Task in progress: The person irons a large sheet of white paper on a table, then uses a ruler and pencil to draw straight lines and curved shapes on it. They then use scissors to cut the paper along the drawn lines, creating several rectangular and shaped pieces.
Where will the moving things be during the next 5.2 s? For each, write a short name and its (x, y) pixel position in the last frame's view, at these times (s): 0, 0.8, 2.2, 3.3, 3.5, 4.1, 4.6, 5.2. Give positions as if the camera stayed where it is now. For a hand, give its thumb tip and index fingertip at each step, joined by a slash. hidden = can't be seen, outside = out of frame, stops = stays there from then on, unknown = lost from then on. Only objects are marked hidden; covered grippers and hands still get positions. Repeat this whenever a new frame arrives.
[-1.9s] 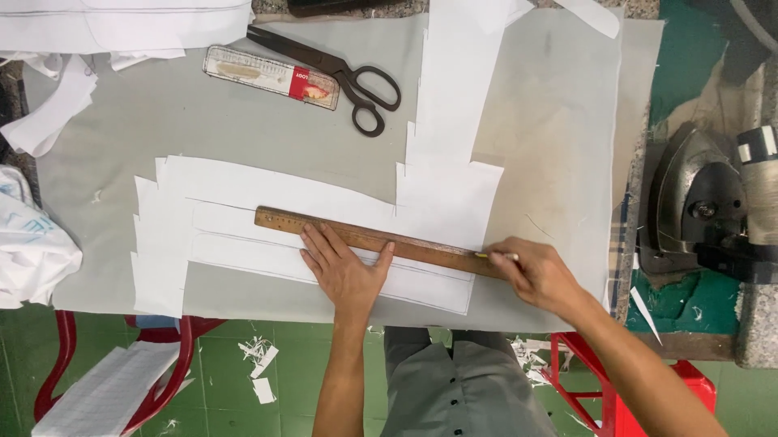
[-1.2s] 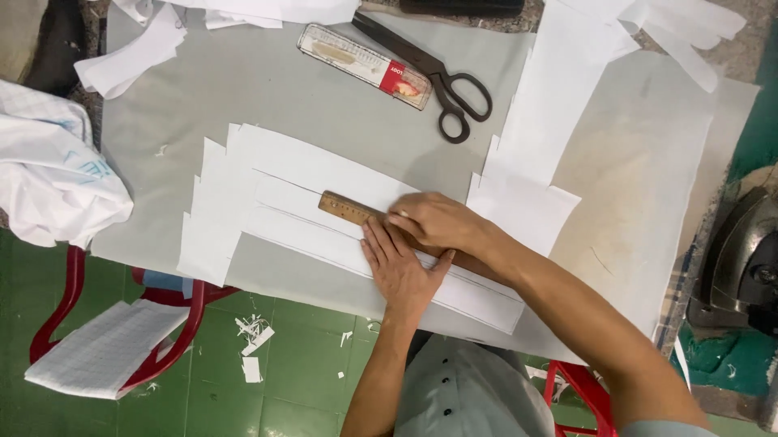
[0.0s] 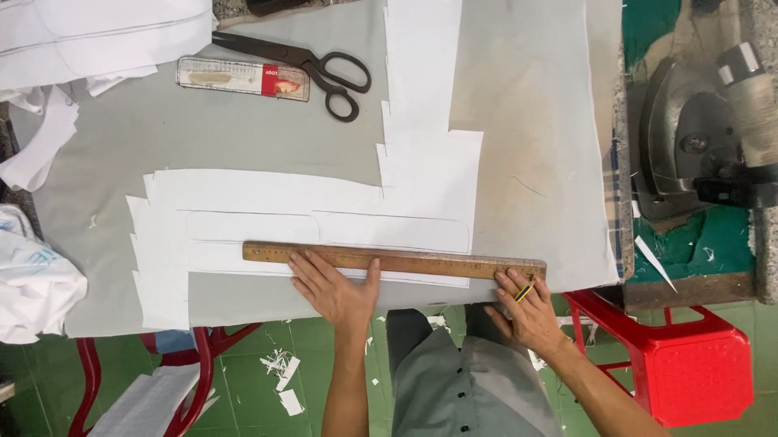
wooden ruler: (395, 261) (389, 261) (307, 277) (181, 248) (182, 249) (174, 251) (166, 249) (123, 257)
yellow pencil: (524, 290) (524, 291) (392, 256) (338, 269) (339, 269) (336, 269) (329, 265) (260, 236)
left hand: (376, 258)/(304, 252) (377, 257)/(303, 250) (374, 260)/(296, 249) (231, 254)/(156, 245) (231, 253)/(156, 245) (230, 253)/(150, 245) stops
right hand: (486, 307)/(497, 290) (489, 304)/(499, 292) (397, 264)/(399, 262) (330, 294)/(334, 271) (333, 293)/(336, 270) (332, 292)/(336, 270) (331, 290)/(331, 269) (274, 241)/(289, 242)

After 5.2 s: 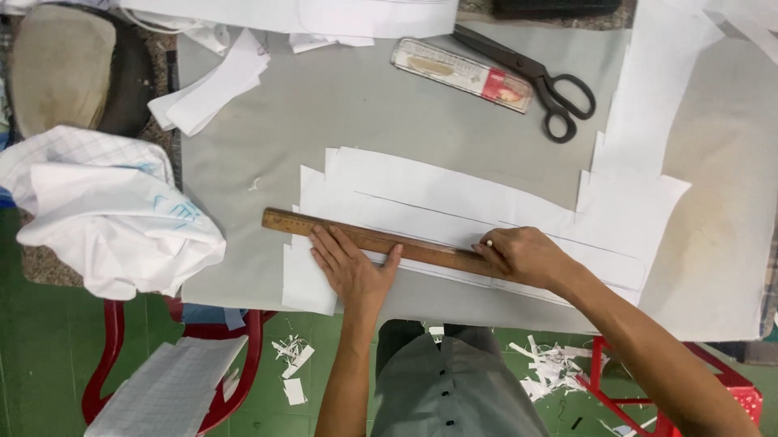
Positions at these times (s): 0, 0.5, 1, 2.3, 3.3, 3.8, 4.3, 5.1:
wooden ruler: (399, 246) (393, 239) (397, 240) (418, 104) stops
yellow pencil: (487, 244) (372, 224) (447, 99) stops
large black scissors: (534, 72) (534, 72) (534, 72) (766, 284) (699, 298) (687, 293) (687, 291) (653, 277)
white paper sheet with drawn lines: (511, 218) (511, 218) (511, 218) (494, 226) stops
left hand: (401, 248)/(330, 224) (400, 248)/(325, 226) (409, 248)/(337, 231) (591, 261)/(534, 242) (590, 280)/(559, 262) (587, 281)/(559, 261) (586, 280)/(560, 261) (552, 263)/(523, 244)
right hand: (478, 249)/(487, 252) (352, 233)/(369, 236) (534, 169)/(519, 150) (777, 332)/(736, 310) (747, 326)/(704, 316) (733, 323)/(705, 313) (728, 321)/(720, 317) (700, 306)/(671, 297)

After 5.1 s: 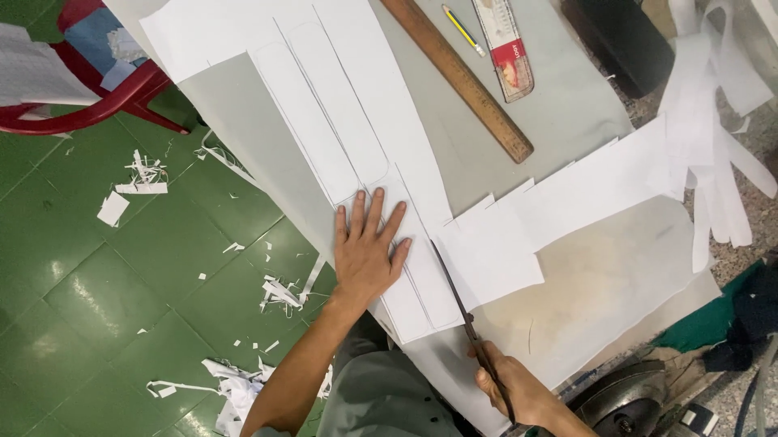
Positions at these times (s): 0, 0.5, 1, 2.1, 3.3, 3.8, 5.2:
large black scissors: (468, 322) (470, 319) (454, 283) (444, 251) (421, 219) (415, 211) (396, 180)
white paper sheet with drawn lines: (399, 180) (400, 177) (398, 178) (396, 183) (392, 182) (390, 179) (372, 172)
left hand: (409, 238)/(404, 202) (410, 235)/(403, 198) (406, 237)/(389, 196) (372, 161)/(362, 121) (359, 157)/(348, 117) (356, 155)/(347, 116) (335, 82)/(330, 42)
right hand: (477, 369)/(466, 357) (475, 362)/(473, 359) (456, 326)/(458, 330) (449, 292)/(457, 303) (427, 255)/(433, 271) (418, 246)/(422, 262) (396, 215)/(401, 231)

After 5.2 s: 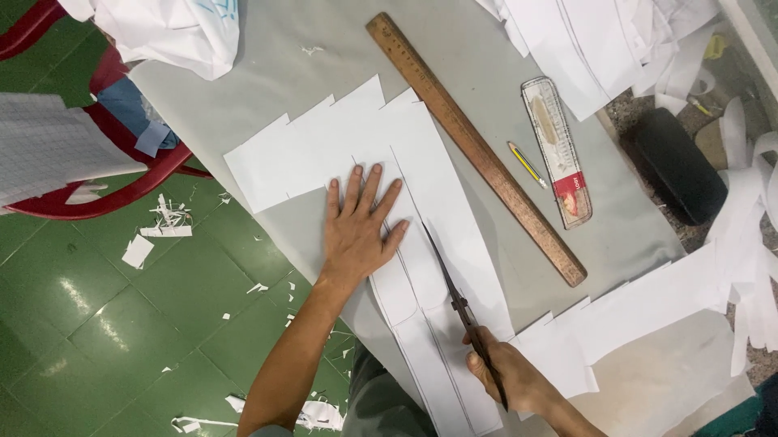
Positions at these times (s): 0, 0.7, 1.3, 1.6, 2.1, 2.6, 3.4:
large black scissors: (459, 305) (449, 279) (443, 266) (445, 267) (431, 239) (486, 293) (467, 313)
white paper sheet with drawn lines: (445, 313) (444, 313) (443, 311) (443, 311) (443, 314) (458, 322) (457, 297)
left hand: (407, 222)/(400, 180) (401, 217)/(387, 173) (401, 219)/(387, 174) (402, 219)/(387, 174) (404, 220)/(387, 174) (415, 225)/(388, 175) (344, 141)/(370, 139)
right hand: (467, 352)/(464, 352) (457, 325)/(456, 328) (445, 307)/(449, 316) (446, 307)/(453, 320) (433, 271)/(442, 291) (459, 347)/(490, 331) (414, 333)/(435, 343)

